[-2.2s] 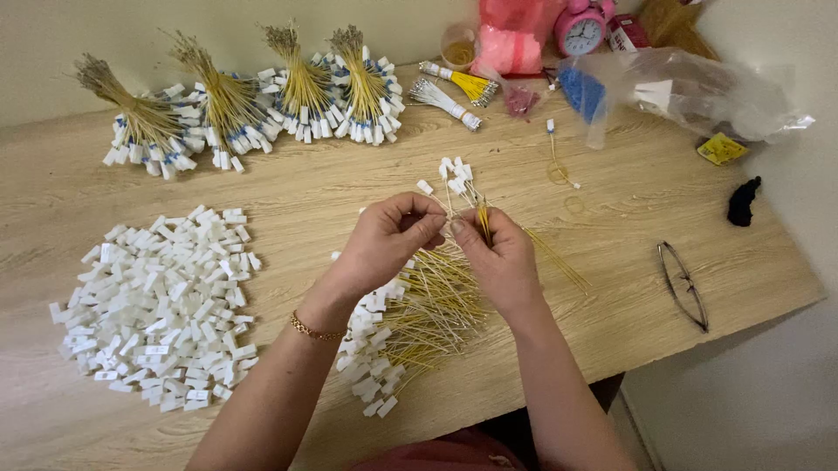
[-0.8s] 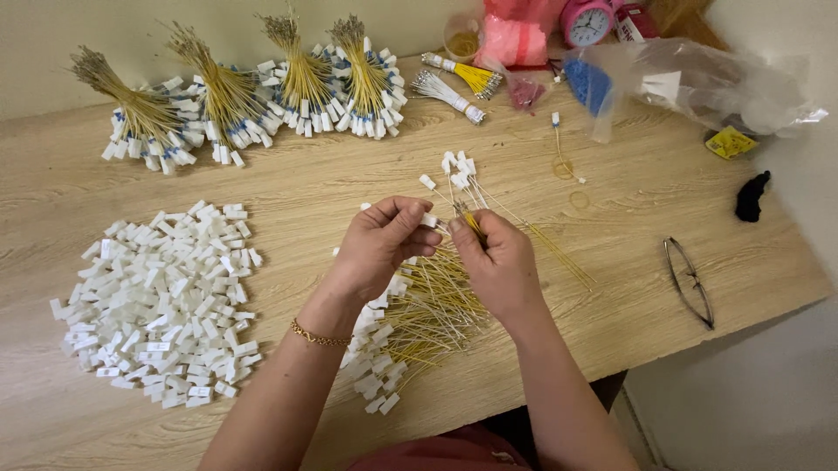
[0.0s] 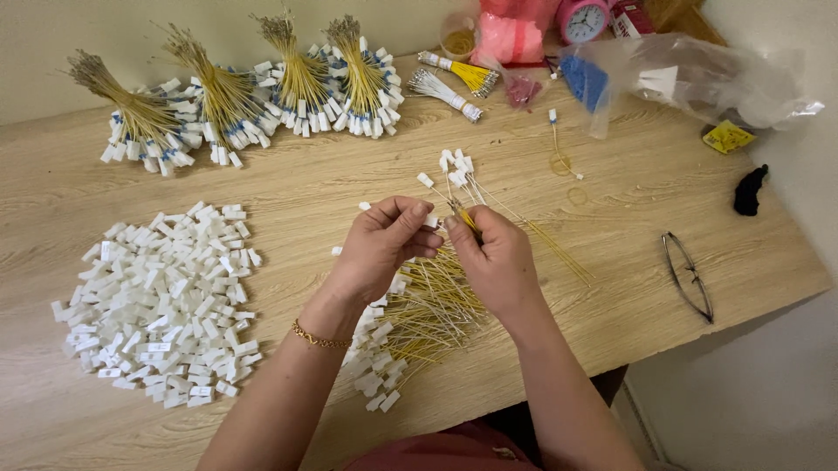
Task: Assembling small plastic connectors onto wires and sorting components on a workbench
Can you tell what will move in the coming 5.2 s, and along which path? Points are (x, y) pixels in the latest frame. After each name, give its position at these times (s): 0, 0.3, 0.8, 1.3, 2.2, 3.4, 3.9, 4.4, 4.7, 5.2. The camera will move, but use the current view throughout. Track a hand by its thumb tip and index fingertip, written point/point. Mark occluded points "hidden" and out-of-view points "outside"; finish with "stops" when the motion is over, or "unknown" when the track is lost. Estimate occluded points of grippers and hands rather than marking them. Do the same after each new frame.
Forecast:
bunch of yellow wires: (467, 220) (466, 217) (455, 220) (506, 197) (489, 208) (478, 225) (470, 224) (463, 223) (459, 220) (453, 217)
white wire with white connector: (426, 179) (426, 179) (426, 179) (426, 179) (423, 175) (433, 223) (435, 228) (438, 230) (434, 226) (435, 223)
left hand: (422, 205)/(430, 210) (419, 203)/(426, 206) (425, 211)/(430, 216) (419, 218)/(414, 216) (421, 184)/(428, 166) (424, 216)/(431, 210) (428, 221)/(434, 215) (430, 222)/(434, 219) (425, 218)/(430, 215) (426, 215)/(430, 213)
right hand: (452, 221)/(454, 244) (452, 222)/(452, 236) (445, 228)/(447, 231) (494, 201)/(484, 208) (476, 211)/(472, 218) (458, 235)/(458, 236) (450, 233)/(450, 237) (451, 231)/(453, 236) (448, 228)/(450, 230) (445, 224)/(450, 223)

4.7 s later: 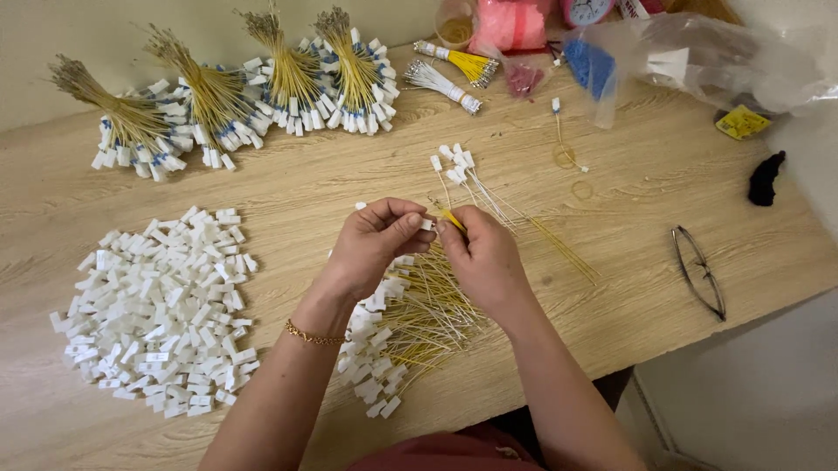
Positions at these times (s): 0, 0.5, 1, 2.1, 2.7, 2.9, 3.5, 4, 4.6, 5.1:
bunch of yellow wires: (452, 218) (446, 216) (450, 215) (492, 201) (481, 217) (467, 227) stops
white wire with white connector: (436, 162) (436, 162) (436, 162) (416, 167) (435, 224) (436, 228) (431, 230) (421, 227) (432, 232) (435, 232)
left hand: (418, 216)/(423, 213) (419, 214)/(423, 211) (420, 223)/(422, 218) (425, 177)/(428, 163) (441, 222)/(444, 217) (438, 225)/(441, 219) (424, 232)/(431, 220) (417, 225)/(424, 206) (425, 227)/(431, 212) (429, 227)/(436, 215)
right hand: (440, 228)/(443, 229) (438, 223)/(443, 221) (440, 234)/(442, 247) (476, 205)/(473, 211) (467, 218)/(465, 231) (451, 231)/(452, 241) (455, 231)/(458, 227) (451, 242)/(452, 242) (450, 244)/(453, 246) (450, 236)/(448, 244)

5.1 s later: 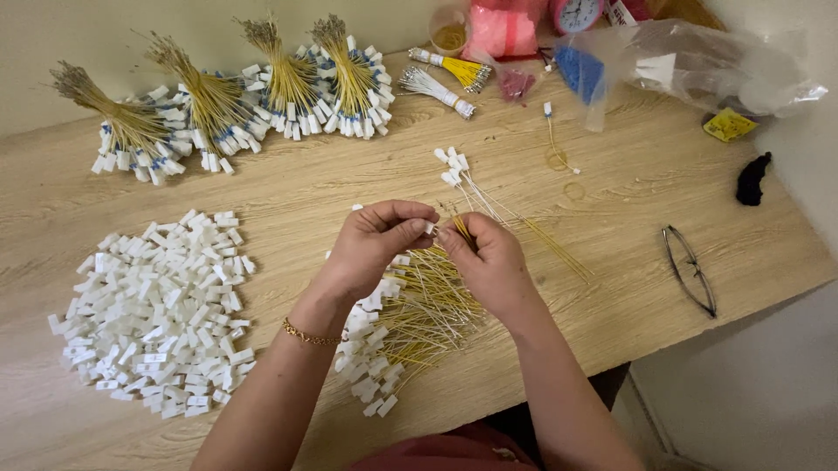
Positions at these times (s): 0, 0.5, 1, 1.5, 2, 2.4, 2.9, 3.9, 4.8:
bunch of yellow wires: (461, 228) (449, 225) (511, 192) (500, 201) (499, 206) (498, 209) (507, 214) (466, 231) (465, 235)
white wire with white connector: hidden hidden hidden hidden hidden hidden (436, 156) (419, 230) (415, 217)
left hand: (423, 224)/(429, 212) (424, 226)/(429, 215) (437, 194)/(437, 186) (473, 175)/(456, 158) (463, 175)/(444, 162) (450, 176)/(444, 172) (454, 158)/(459, 143) (418, 218)/(422, 205) (406, 212)/(413, 200)
right hand: (443, 231)/(441, 239) (437, 233)/(439, 238) (501, 196)/(495, 205) (498, 210)/(496, 210) (495, 213)/(493, 214) (495, 215)/(491, 220) (499, 221)/(497, 223) (443, 229)/(442, 227) (443, 228)/(439, 239)

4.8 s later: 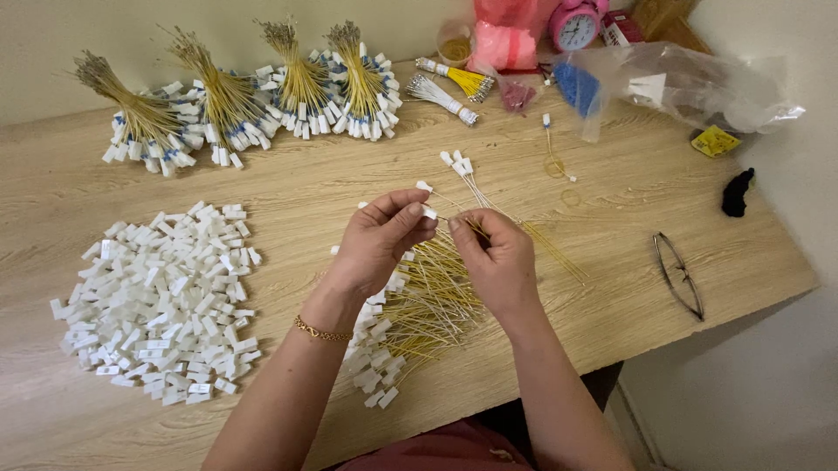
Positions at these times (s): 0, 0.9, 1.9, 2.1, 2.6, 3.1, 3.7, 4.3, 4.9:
bunch of yellow wires: (477, 229) (475, 229) (505, 202) (499, 209) (503, 217) (485, 228) (474, 234) (476, 232) (468, 232)
white wire with white connector: (424, 186) (424, 186) (424, 186) (428, 187) (426, 181) (438, 217) (427, 213) (432, 217) (434, 217)
left hand: (419, 208)/(425, 197) (421, 206)/(428, 210) (420, 207)/(416, 207) (429, 194)/(428, 176) (431, 187)/(432, 176) (440, 210)/(442, 197) (424, 212)/(427, 194) (430, 214)/(432, 197) (433, 215)/(434, 198)
right hand: (456, 222)/(451, 233) (456, 233)/(453, 235) (499, 207)/(484, 208) (495, 210)/(489, 214) (484, 216)/(484, 214) (459, 222)/(459, 216) (452, 233)/(454, 231) stops

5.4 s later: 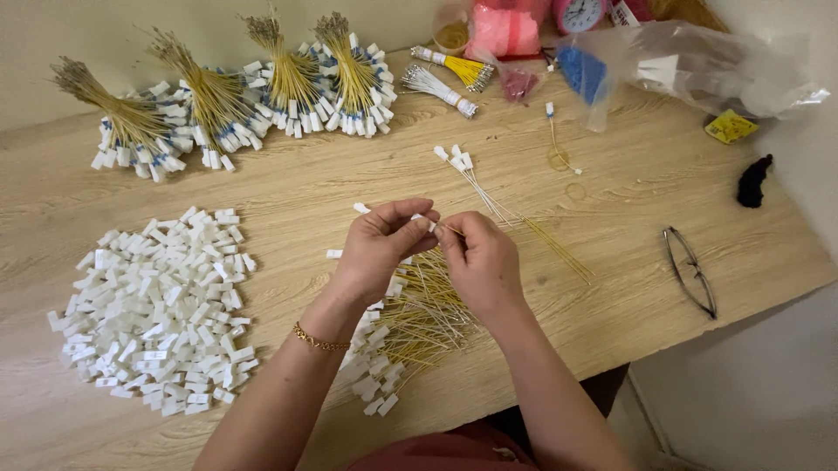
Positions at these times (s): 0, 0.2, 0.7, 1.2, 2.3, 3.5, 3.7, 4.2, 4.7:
white wire with white connector: (440, 153) (440, 153) (440, 153) (426, 161) (420, 222) (427, 226) (428, 225) (433, 228) (432, 234)
left hand: (428, 221)/(430, 205) (423, 217)/(429, 204) (441, 161)/(445, 143) (423, 169)/(424, 160) (414, 219)/(417, 202) (420, 221)/(422, 203) (420, 221)/(423, 203) (427, 222)/(431, 210) (433, 234)/(435, 221)
right hand: (440, 229)/(442, 234) (441, 226)/(439, 230) (489, 213)/(487, 218) (489, 208)/(485, 210) (448, 236)/(449, 238) (443, 236)/(443, 242) (446, 239)/(444, 244) (448, 238)/(447, 245) (470, 229)/(469, 231)

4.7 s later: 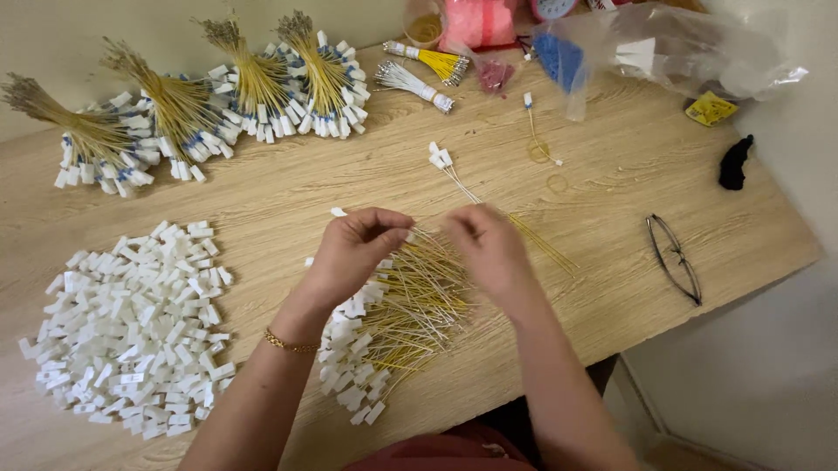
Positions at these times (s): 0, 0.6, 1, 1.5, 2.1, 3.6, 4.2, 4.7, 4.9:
white wire with white connector: hidden hidden hidden (448, 172) (442, 186) (409, 225) stops
few thin yellow wires: (542, 243) (542, 243) (522, 215) (535, 208) (496, 204) (461, 237) (453, 238) (438, 230) (432, 232)
left hand: (408, 235)/(409, 222) (420, 173)/(420, 163) (447, 170)/(457, 152) (445, 172)/(448, 167) (453, 196)/(460, 178) (402, 226)/(404, 203) (407, 229)/(410, 203) (407, 229)/(417, 207) (404, 236)/(416, 215)
right hand: (446, 228)/(444, 230) (526, 225)/(533, 231) (521, 224)/(531, 225) (540, 218)/(542, 222) (491, 211)/(490, 214) (438, 240)/(438, 237) (434, 242)/(434, 242) (430, 236)/(431, 237) (425, 236)/(423, 239)

